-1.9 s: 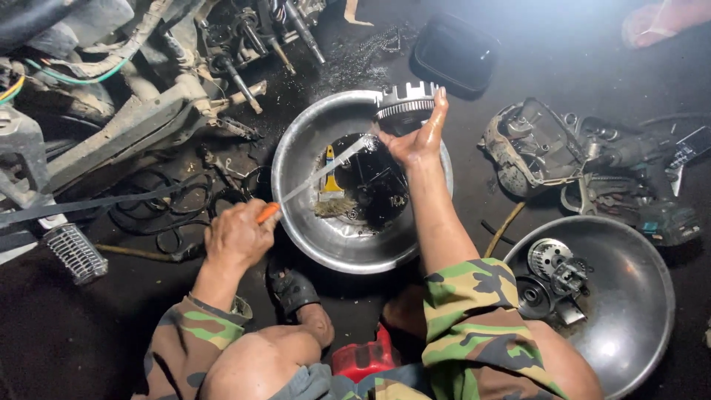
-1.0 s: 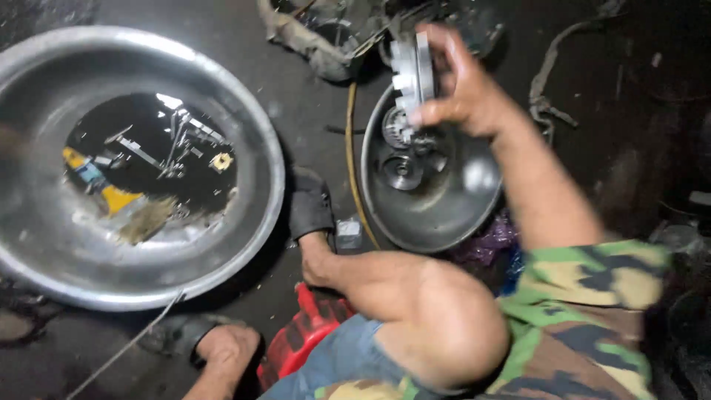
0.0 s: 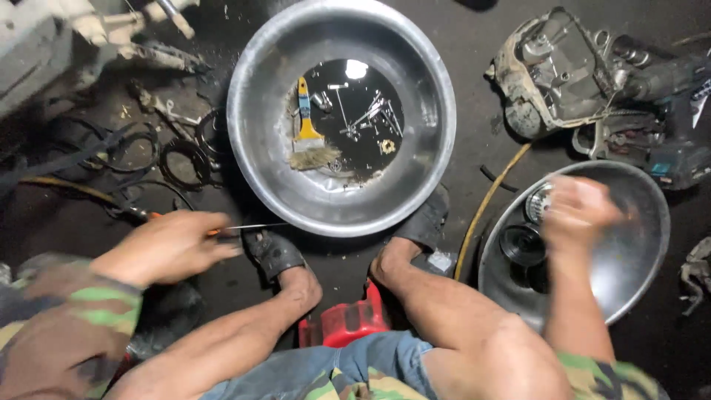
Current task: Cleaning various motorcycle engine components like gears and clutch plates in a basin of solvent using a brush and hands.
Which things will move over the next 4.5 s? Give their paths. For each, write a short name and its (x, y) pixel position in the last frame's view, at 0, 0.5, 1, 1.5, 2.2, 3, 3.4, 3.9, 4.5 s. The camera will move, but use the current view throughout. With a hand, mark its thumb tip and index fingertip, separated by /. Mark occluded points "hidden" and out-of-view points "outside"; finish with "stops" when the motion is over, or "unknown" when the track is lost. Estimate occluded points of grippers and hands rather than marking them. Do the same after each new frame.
bunch of bolts and small fasteners: (370, 113) (370, 113) (370, 113) (370, 113) (412, 129) (380, 124) (404, 145) (429, 146) (396, 127)
left hand: (235, 246)/(224, 226) (368, 129)/(356, 95) (336, 129)/(341, 126) (344, 114)/(342, 118) (341, 95)/(338, 83) (378, 131)/(373, 124) (338, 120)/(335, 109) (372, 125)/(364, 111) (389, 128)/(380, 116)
right hand: (570, 183)/(553, 186) (377, 130)/(384, 110) (393, 121)/(386, 118) (380, 147)/(395, 145) (410, 115)/(401, 103) (399, 100)/(378, 109) (420, 107)/(401, 115) (446, 115)/(427, 119) (423, 97)/(396, 103)

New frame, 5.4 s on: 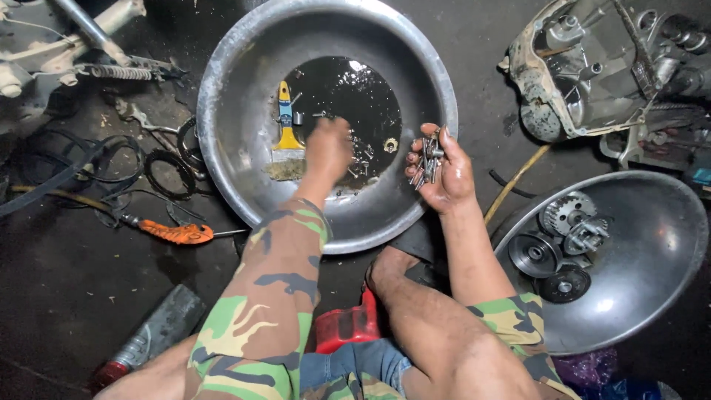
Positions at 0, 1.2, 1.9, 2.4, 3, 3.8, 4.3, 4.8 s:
bunch of bolts and small fasteners: (429, 160) (392, 151) (411, 154) (440, 154) (421, 152) (425, 152) (469, 160) (398, 146)
left hand: (343, 143)/(342, 138) (383, 142)/(383, 130) (354, 163)/(349, 149) (373, 173)/(362, 157) (367, 146)/(372, 134) (379, 139)/(378, 134) (388, 151)/(386, 140) (386, 152)/(383, 147)
right hand: (444, 130)/(425, 127) (412, 115)/(392, 122) (431, 119)/(411, 124) (461, 119)/(438, 122) (439, 119)/(417, 125) (445, 122)/(423, 126) (493, 130)/(468, 132) (419, 115)/(398, 118)

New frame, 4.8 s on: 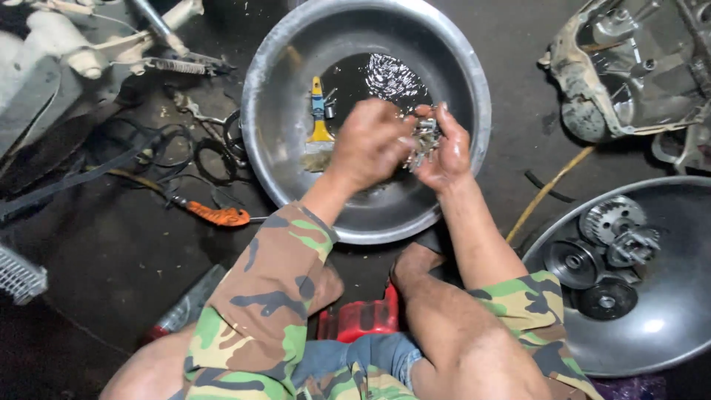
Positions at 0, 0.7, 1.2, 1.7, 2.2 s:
bunch of bolts and small fasteners: (423, 141) (418, 173) (428, 161) (436, 166) (404, 156)
yellow and blue paintbrush: (320, 129) (320, 129) (312, 178) (332, 167) (332, 167)
short steel bushing: (329, 112) (329, 112) (329, 112) (335, 123) (341, 134)
left hand: (408, 144)/(405, 139) (361, 148)/(354, 137) (323, 175)/(299, 143) (329, 113)/(323, 99) (347, 122)/(345, 118)
right hand: (445, 109)/(424, 112) (428, 137)/(407, 147) (442, 126)/(423, 133) (448, 132)/(431, 139) (413, 117)/(395, 130)

